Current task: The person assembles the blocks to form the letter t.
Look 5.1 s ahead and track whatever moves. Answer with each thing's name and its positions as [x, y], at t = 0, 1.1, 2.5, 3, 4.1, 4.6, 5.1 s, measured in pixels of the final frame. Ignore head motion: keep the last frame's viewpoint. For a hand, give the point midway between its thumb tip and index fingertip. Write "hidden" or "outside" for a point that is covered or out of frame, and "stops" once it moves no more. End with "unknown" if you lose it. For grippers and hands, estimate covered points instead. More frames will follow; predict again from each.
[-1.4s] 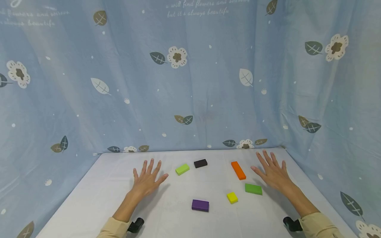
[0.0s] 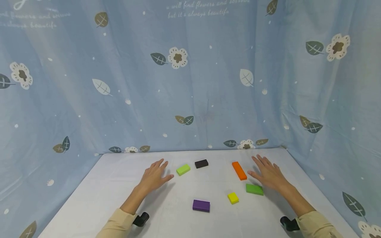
left hand: [168, 170] [176, 170] [179, 172] stops
right hand: [251, 166] [244, 170] [241, 169] [239, 171] stops

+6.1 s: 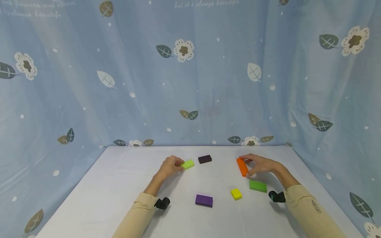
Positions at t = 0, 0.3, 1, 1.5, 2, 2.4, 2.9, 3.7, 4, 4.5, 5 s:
long orange block: [243, 167] [243, 167] [242, 166] [238, 167] [235, 167] [233, 167] [229, 168] [224, 167] [223, 169] [221, 170] [218, 171]
right hand: [242, 168] [242, 168] [241, 167] [238, 168] [235, 169] [231, 169] [228, 170] [223, 170] [222, 171] [220, 171] [217, 173]

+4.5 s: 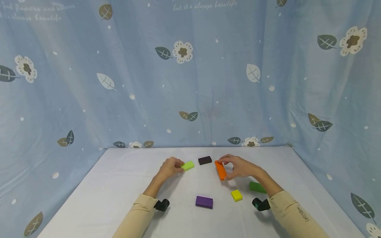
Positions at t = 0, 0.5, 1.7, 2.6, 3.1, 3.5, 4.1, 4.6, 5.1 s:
long orange block: [221, 171] [218, 172] [215, 180] stops
right hand: [220, 173] [217, 174] [213, 182] [212, 183] [213, 184] stops

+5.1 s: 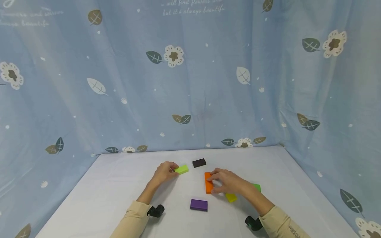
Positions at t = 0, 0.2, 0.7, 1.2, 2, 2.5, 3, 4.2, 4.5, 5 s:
light green block: [182, 169] [182, 170] [182, 171] [185, 171] [190, 171] [192, 171] [196, 171] [201, 170] stops
left hand: [177, 173] [176, 173] [177, 173] [180, 173] [185, 172] [187, 173] [191, 172] [196, 172] stops

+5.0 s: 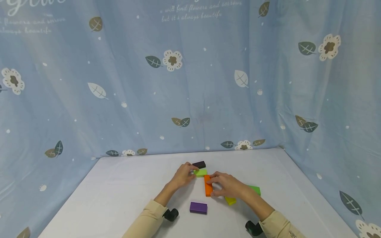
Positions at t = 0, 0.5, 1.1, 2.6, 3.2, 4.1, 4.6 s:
left hand: [195, 175] [200, 182] [204, 188] stops
right hand: [207, 191] [208, 191] [208, 191] [208, 191] [208, 187] [209, 172] [207, 166]

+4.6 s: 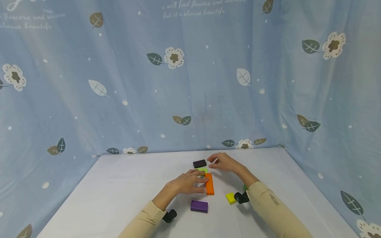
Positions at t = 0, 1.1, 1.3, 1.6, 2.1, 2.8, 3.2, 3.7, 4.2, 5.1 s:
black block: [199, 163] [199, 163] [199, 163] [200, 164] [200, 164] [201, 165] [202, 165] [203, 164] [205, 163] [208, 164]

